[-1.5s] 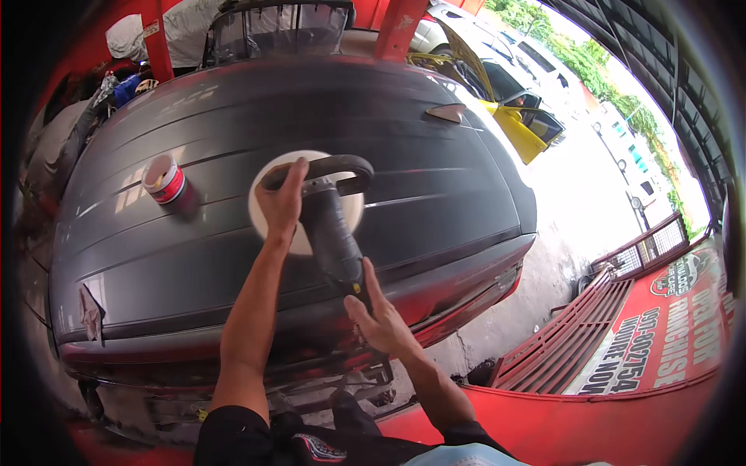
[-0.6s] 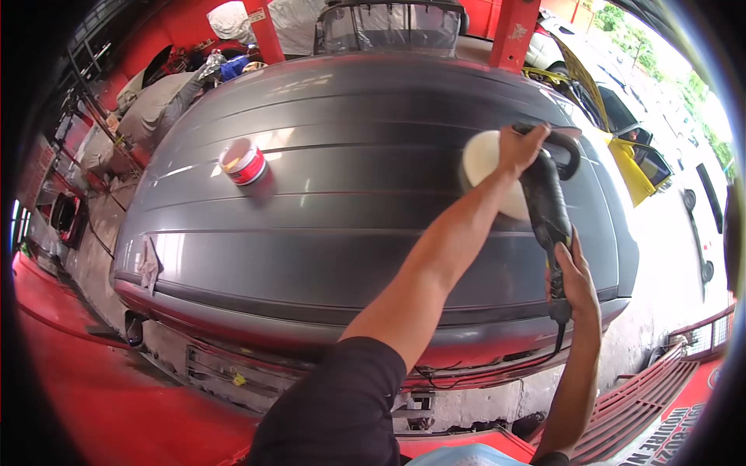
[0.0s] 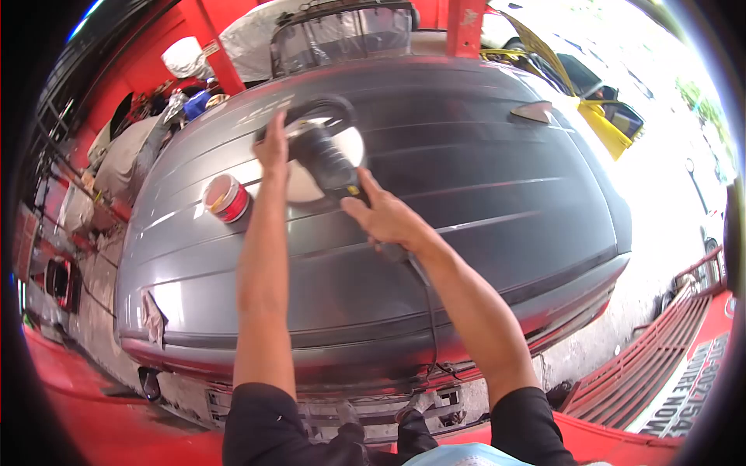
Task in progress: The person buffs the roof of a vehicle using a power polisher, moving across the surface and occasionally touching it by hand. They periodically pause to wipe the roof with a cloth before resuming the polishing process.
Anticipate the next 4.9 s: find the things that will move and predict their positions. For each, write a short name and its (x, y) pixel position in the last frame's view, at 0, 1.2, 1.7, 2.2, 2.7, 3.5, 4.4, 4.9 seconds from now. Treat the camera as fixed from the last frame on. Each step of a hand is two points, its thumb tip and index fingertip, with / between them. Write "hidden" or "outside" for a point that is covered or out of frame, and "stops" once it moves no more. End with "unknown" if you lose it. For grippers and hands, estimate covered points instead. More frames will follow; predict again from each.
black power polisher with white pad: (325, 163) (557, 165) (553, 208) (417, 256) (331, 317) (566, 280) (334, 321) (360, 300)
left hand: (280, 111)/(282, 110) (554, 106)/(551, 108) (552, 140)/(547, 155) (387, 181)/(392, 184) (266, 258)/(272, 276) (588, 222)/(575, 232) (284, 281)/(290, 280) (300, 241)/(310, 242)
right hand: (348, 196)/(363, 163) (575, 204)/(581, 187) (565, 271)/(577, 247) (435, 346)/(468, 298) (361, 403)/(385, 353) (553, 350)/(574, 323) (364, 413)/(395, 370) (384, 394)/(412, 346)

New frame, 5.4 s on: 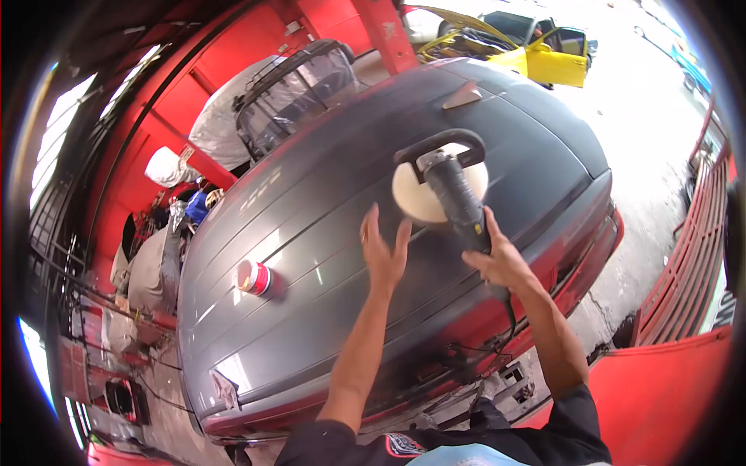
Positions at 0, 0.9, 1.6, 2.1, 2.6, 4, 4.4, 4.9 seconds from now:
black power polisher with white pad: (450, 189) (332, 191) (288, 220) (355, 173) (448, 132) (322, 231) (296, 253) (399, 208)
left hand: (401, 226)/(376, 211) (312, 350)/(291, 347) stops
right hand: (467, 253)/(489, 208) (356, 238)/(370, 195) (319, 259)/(322, 215) (374, 218)/(389, 176) (454, 171)/(476, 142) (350, 286)/(364, 236) (324, 305)/(335, 255) (412, 272)/(441, 222)

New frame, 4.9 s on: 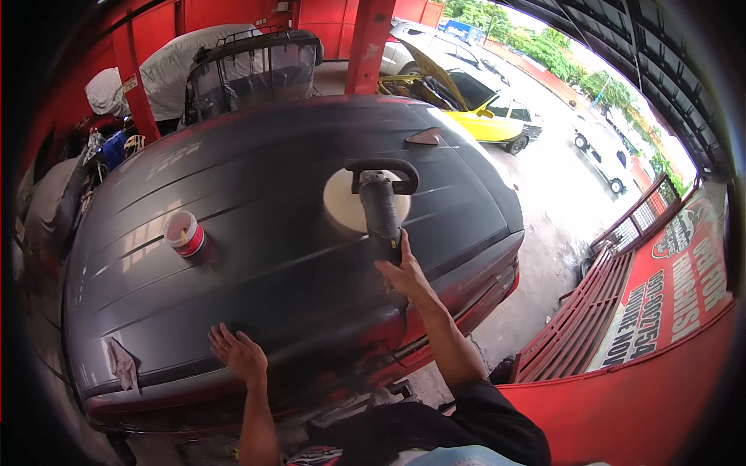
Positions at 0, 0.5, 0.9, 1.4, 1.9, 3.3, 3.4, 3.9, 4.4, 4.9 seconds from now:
black power polisher with white pad: (378, 206) (457, 194) (411, 223) (339, 248) (299, 267) (417, 247) (436, 242) (475, 239) (391, 224) (296, 209)
left hand: (237, 332)/(220, 322) (237, 331)/(219, 322) (238, 331)/(220, 321) (243, 333)/(225, 322) (243, 333)/(224, 322) (407, 204)/(403, 204) (432, 201)/(427, 202) (488, 201)/(478, 208) (385, 175)/(381, 187) (269, 164)/(267, 166)
right hand: (378, 262)/(406, 229) (449, 234)/(474, 215) (411, 282)/(438, 251) (346, 318)/(376, 276) (317, 339)/(343, 291) (419, 315)/(438, 283) (430, 305)/(451, 277) (471, 289)/(489, 269) (414, 273)/(424, 243) (330, 250)/(335, 220)

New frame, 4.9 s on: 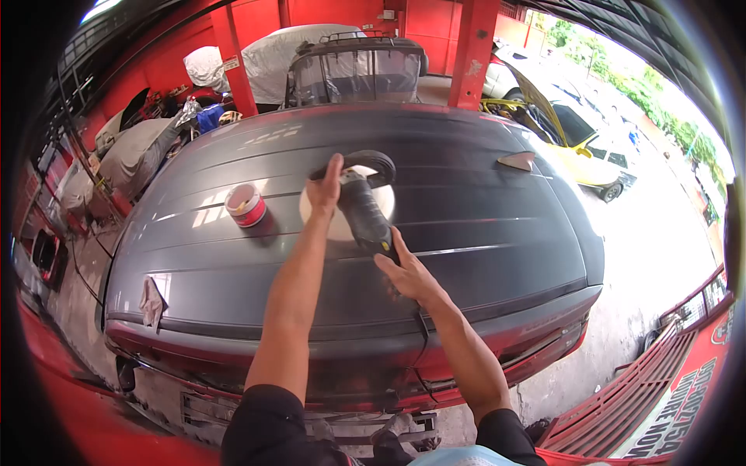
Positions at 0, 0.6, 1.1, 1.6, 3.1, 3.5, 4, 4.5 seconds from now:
black power polisher with white pad: (358, 205) (438, 188) (519, 203) (515, 216) (529, 247) (539, 258) (399, 261) (328, 282)
left hand: (338, 153)/(339, 155) (424, 131)/(419, 136) (522, 153)/(517, 155) (515, 165)/(511, 172) (532, 193)/(527, 200) (555, 210)/(543, 220) (392, 202)/(393, 205) (315, 223)/(321, 227)
right hand: (381, 256)/(398, 225) (458, 236)/(465, 215) (528, 243)/(536, 228) (525, 267)/(538, 247) (520, 309)/(540, 291) (528, 318)/(548, 299) (409, 342)/(438, 306) (335, 360)/(353, 326)

